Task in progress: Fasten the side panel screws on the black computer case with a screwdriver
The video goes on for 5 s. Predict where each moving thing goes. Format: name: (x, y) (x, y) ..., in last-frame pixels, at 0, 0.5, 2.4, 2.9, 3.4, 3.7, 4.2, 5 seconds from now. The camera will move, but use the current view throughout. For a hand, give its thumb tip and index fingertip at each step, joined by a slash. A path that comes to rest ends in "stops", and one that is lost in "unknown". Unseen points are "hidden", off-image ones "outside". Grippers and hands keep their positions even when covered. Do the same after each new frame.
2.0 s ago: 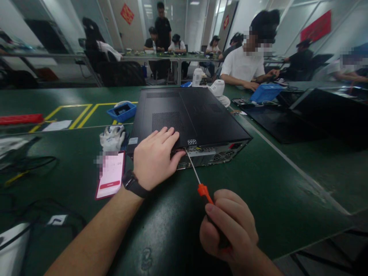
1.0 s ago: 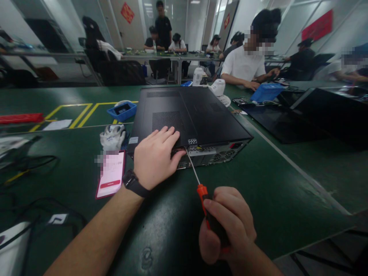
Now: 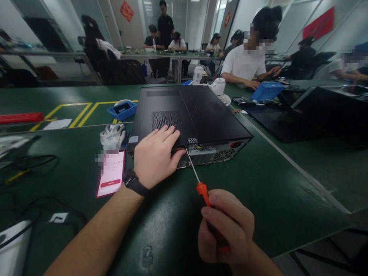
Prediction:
right hand: (203, 226)/(200, 216) (212, 237)/(206, 208) unknown

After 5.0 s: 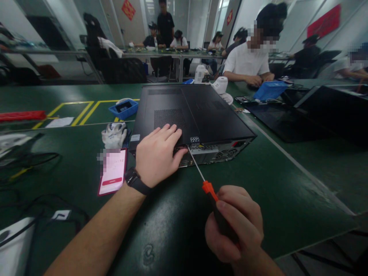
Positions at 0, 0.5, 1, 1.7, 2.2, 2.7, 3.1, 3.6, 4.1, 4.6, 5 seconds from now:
right hand: (228, 249)/(216, 204) (226, 233)/(215, 209) (230, 249)/(213, 199) (226, 247)/(207, 202) (228, 240)/(215, 207) unknown

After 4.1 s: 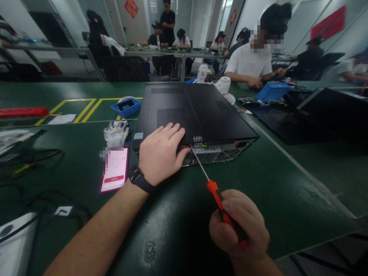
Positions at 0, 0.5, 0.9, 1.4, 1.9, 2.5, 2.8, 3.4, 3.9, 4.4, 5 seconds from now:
right hand: (220, 225)/(221, 203) (227, 223)/(226, 203) (227, 233)/(218, 204) (222, 217)/(225, 200) (221, 219)/(221, 204) (222, 214)/(226, 200) (219, 210)/(229, 201) (230, 222)/(226, 206) (229, 230)/(222, 200) (224, 221)/(223, 204) (219, 214)/(226, 200)

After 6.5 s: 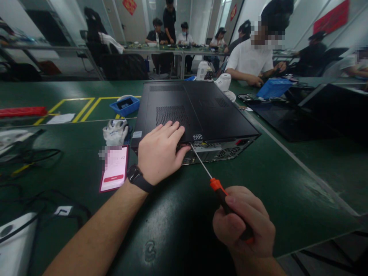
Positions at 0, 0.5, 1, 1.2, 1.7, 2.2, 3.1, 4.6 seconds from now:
right hand: (220, 209)/(220, 199) (224, 215)/(231, 200) (224, 219)/(226, 199) (220, 219)/(223, 201) (222, 220)/(227, 200) (219, 213)/(231, 197) (223, 213)/(225, 200) (216, 221)/(215, 196)

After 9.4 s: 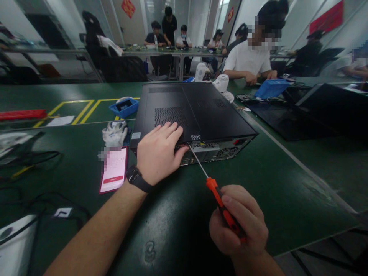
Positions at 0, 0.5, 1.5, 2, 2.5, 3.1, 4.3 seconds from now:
right hand: (225, 230)/(219, 198) (226, 227)/(227, 199) (221, 221)/(218, 197) (226, 222)/(230, 196) (226, 222)/(222, 200) (227, 229)/(224, 201) (223, 222)/(223, 199)

